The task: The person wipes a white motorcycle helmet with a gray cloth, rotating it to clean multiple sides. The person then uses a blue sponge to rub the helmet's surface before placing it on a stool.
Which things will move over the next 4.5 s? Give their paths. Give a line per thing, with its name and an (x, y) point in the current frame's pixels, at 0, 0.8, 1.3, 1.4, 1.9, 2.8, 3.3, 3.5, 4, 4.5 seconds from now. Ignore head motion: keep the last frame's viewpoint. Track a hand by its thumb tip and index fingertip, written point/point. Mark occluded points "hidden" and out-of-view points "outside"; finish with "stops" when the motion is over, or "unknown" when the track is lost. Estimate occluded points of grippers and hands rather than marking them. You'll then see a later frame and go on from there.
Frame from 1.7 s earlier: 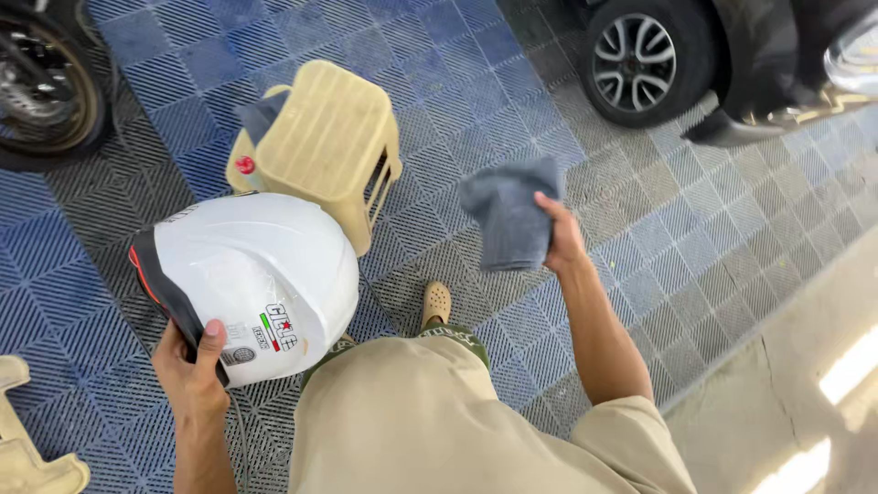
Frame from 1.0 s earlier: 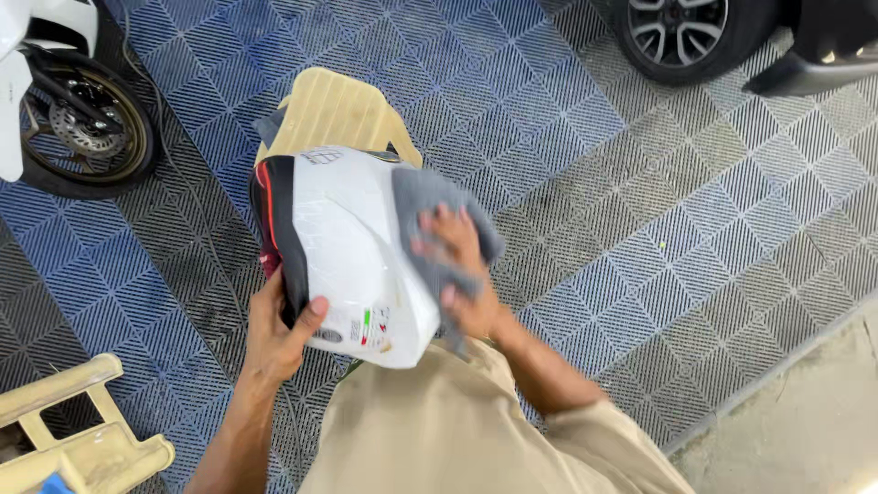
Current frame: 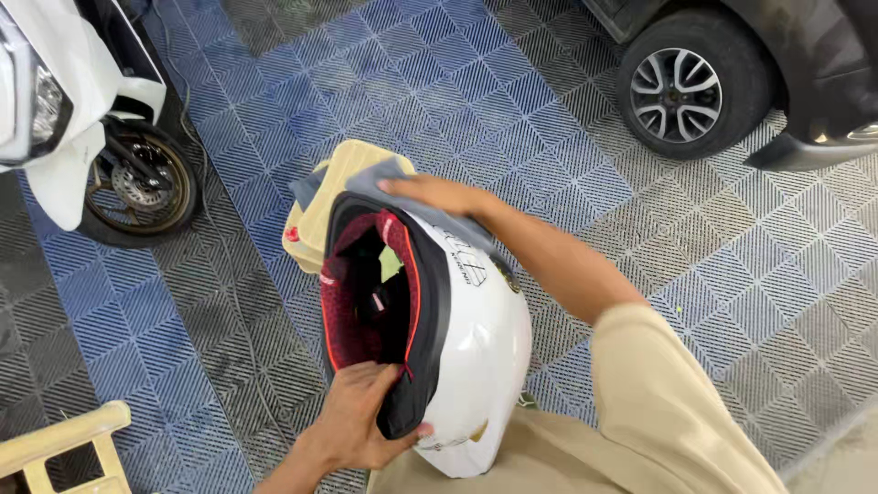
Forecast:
white motorcycle helmet: (428, 329) (407, 234) (436, 243) (435, 233) (384, 265) (372, 311) (347, 242) (357, 265) (323, 240) (318, 278)
gray microfiber cloth: (409, 199) (521, 289) (496, 243) (491, 234) (465, 184) (353, 228) (426, 234) (447, 148) (390, 169) (335, 189)
left hand: (421, 425)/(399, 369) (371, 292)/(363, 258) (356, 302)/(363, 258) (385, 318)/(369, 257) (364, 311)/(369, 274) (387, 309)/(361, 273) (380, 257)/(372, 229) (354, 296)/(335, 240) (305, 305)/(336, 256) (296, 257)/(305, 233)
right hand: (387, 191)/(387, 198) (518, 279)/(488, 254) (478, 226)/(441, 221) (479, 229)/(444, 224) (468, 198)/(457, 194) (280, 248)/(316, 236) (413, 279)/(407, 216) (432, 154)/(396, 136) (424, 194)/(389, 191) (319, 248)/(291, 197)

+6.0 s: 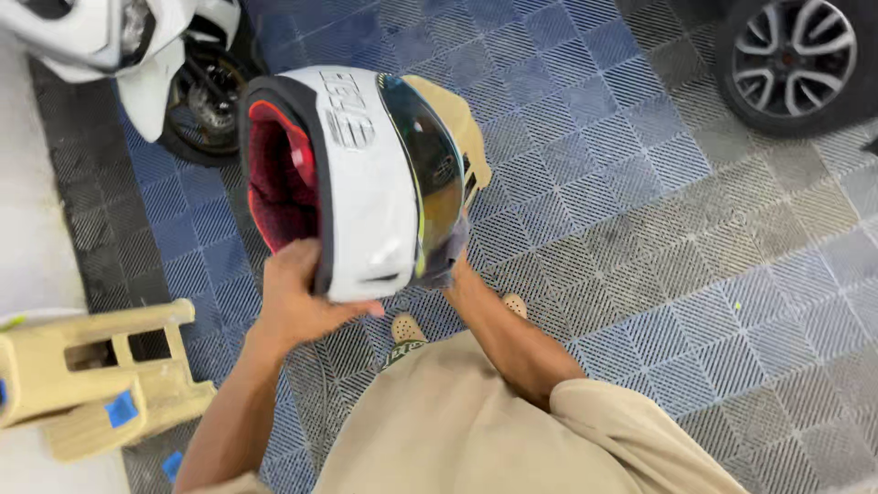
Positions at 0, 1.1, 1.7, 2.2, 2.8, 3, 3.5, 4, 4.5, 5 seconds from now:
white motorcycle helmet: (354, 181) (382, 235) (355, 228) (397, 245) (422, 312) (417, 303) (410, 276) (349, 212) (360, 186) (355, 239)
gray microfiber cloth: (450, 254) (456, 236) (481, 232) (443, 227) (409, 222) (429, 209) (426, 193) (439, 218) (483, 271) (438, 200)
left hand: (376, 317)/(350, 251) (368, 245)/(366, 244) (280, 236)/(289, 227) (405, 343)/(407, 280) (421, 389)/(432, 351) (429, 354)/(435, 312) (429, 293)/(428, 252) (342, 190)/(338, 172) (351, 252)/(332, 210) (358, 267)/(346, 242)
right hand: (424, 193)/(388, 193) (410, 297)/(425, 239) (421, 172)/(378, 181) (437, 230)/(408, 232) (398, 211)/(407, 227) (409, 210)/(419, 209) (403, 222)/(400, 178) (422, 250)/(429, 200) (463, 202)/(423, 191) (425, 222)/(408, 182)

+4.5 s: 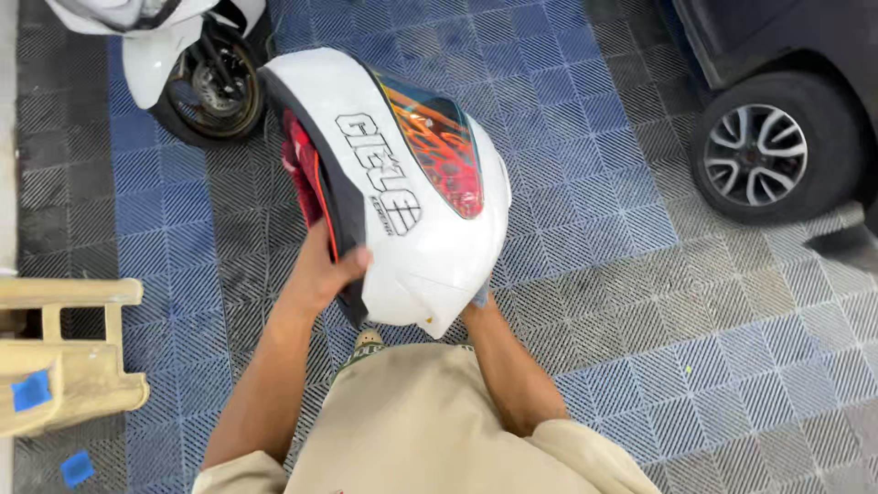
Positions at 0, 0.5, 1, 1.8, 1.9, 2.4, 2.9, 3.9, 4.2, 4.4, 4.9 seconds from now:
white motorcycle helmet: (387, 189) (371, 239) (409, 191) (396, 262) (391, 259) (385, 215) (403, 177) (356, 161) (379, 210) (372, 181) (372, 193)
gray microfiber cloth: (480, 294) (461, 215) (434, 207) (392, 193) (404, 195) (487, 212) (469, 289) (447, 131) (480, 130) (485, 214) (447, 251)
left hand: (368, 250)/(353, 207) (371, 266)/(360, 241) (380, 249)/(363, 208) (401, 260)/(400, 233) (392, 237)/(395, 224) (362, 210)/(380, 190) (318, 233)/(360, 181) (351, 197)/(353, 159) (310, 249)/(313, 189) (354, 246)/(337, 196) (391, 234)/(368, 201)
right hand: (473, 225)/(434, 208) (447, 234)/(434, 194) (469, 217)/(433, 202) (365, 222)/(340, 180) (361, 209)/(375, 172) (467, 233)/(479, 188) (477, 210)/(438, 200) (413, 182)/(417, 125) (469, 109)/(428, 114) (481, 178)/(444, 176) (407, 262)/(418, 204)

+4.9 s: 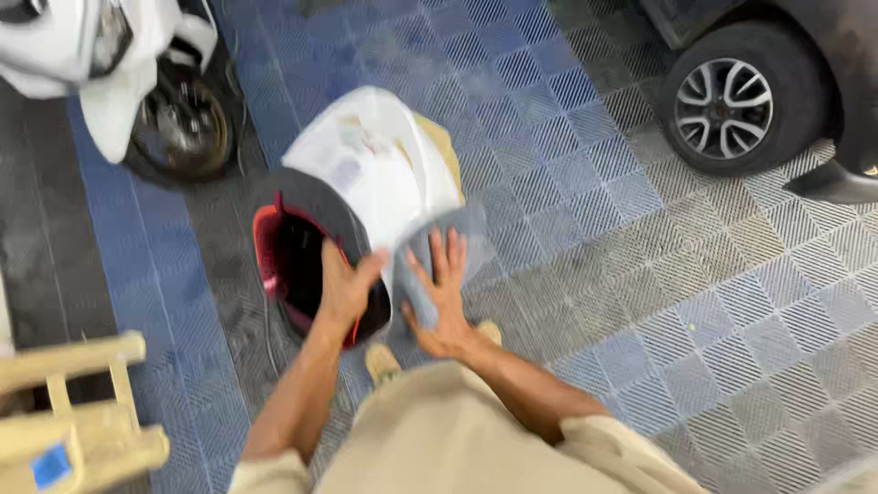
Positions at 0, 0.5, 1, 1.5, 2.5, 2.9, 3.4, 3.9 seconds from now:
white motorcycle helmet: (357, 213) (363, 237) (437, 246) (431, 275) (395, 262) (406, 264) (408, 254) (413, 258)
gray microfiber cloth: (439, 261) (486, 280) (518, 294) (525, 275) outside outside outside outside
left hand: (382, 250)/(354, 220) (393, 347)/(384, 265) (373, 239)/(369, 205) (407, 278)/(387, 251) (423, 309)/(390, 267) (435, 315)/(410, 273) (439, 308)/(419, 266) (442, 310)/(421, 262)
right hand: (402, 277)/(403, 220) (447, 215)/(415, 196) (509, 227)/(479, 212) (520, 248)/(489, 253) outside outside outside outside

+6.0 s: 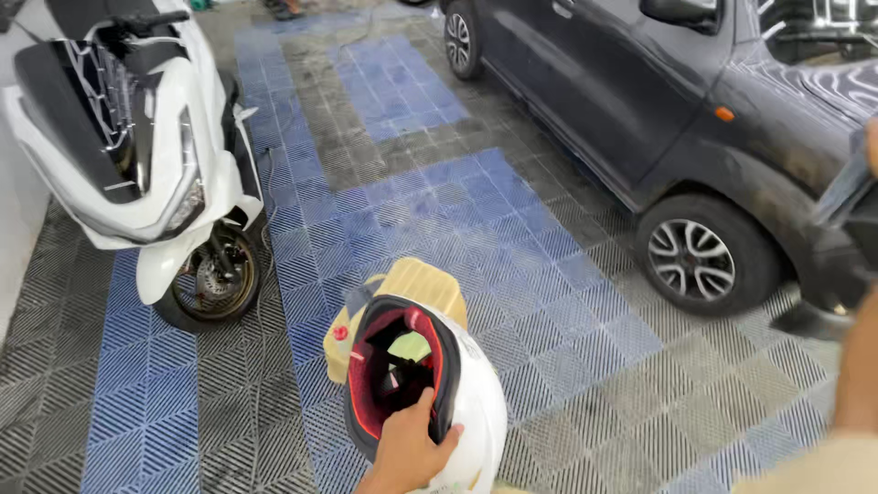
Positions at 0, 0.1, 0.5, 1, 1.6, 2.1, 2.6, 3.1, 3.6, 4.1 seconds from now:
white motorcycle helmet: (425, 395) (424, 389) (415, 390) (423, 402) (397, 426) (427, 430) (418, 415) (428, 412) (408, 413) (413, 419)
gray microfiber cloth: hidden (797, 196) (482, 403) (441, 299) (446, 373) (465, 339) (454, 354) (488, 349) (501, 440) (455, 369)
left hand: (456, 429)/(430, 390) (460, 424)/(433, 386) (450, 427)/(423, 385) (463, 490)/(436, 435) outside/(415, 455) outside/(436, 482) outside/(435, 445) outside/(434, 440) (433, 488)/(410, 412) (437, 479)/(417, 404)

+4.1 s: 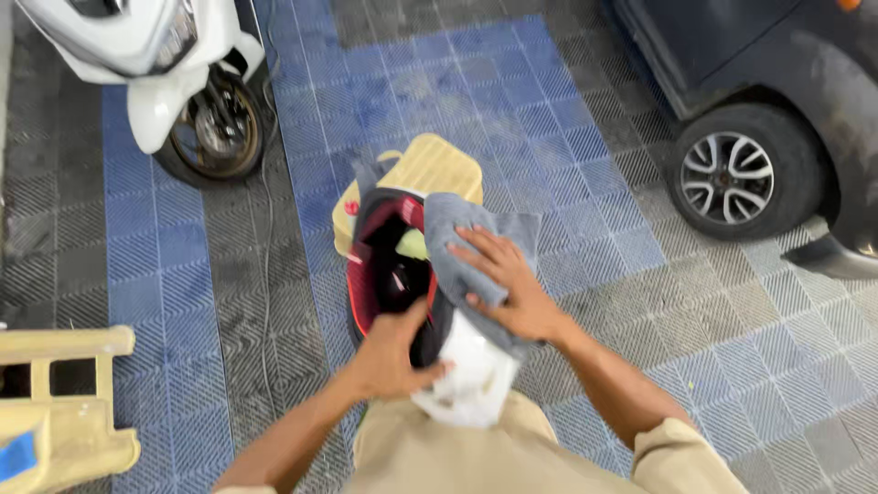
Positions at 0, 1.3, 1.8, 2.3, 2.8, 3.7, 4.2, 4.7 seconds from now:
white motorcycle helmet: (428, 305) (439, 279) (432, 263) (443, 259) (455, 256) (414, 221) (463, 259) (419, 264)
gray microfiber cloth: (477, 261) (526, 305) (488, 202) (538, 196) (526, 192) (502, 182) (506, 215) (509, 246)
left hand: (447, 362)/(433, 291) (386, 295)/(401, 269) (420, 258)/(419, 227) (392, 269)/(408, 234) (402, 276)/(430, 249) (398, 262)/(412, 217) (377, 321)/(397, 265) (432, 301)/(437, 259)
right hand: (476, 288)/(470, 239) (539, 283)/(504, 273) (474, 237)/(476, 198) (527, 258)/(534, 204) (517, 239)/(481, 239) (473, 267)/(483, 207) (507, 205)/(466, 205) (478, 321)/(490, 261)

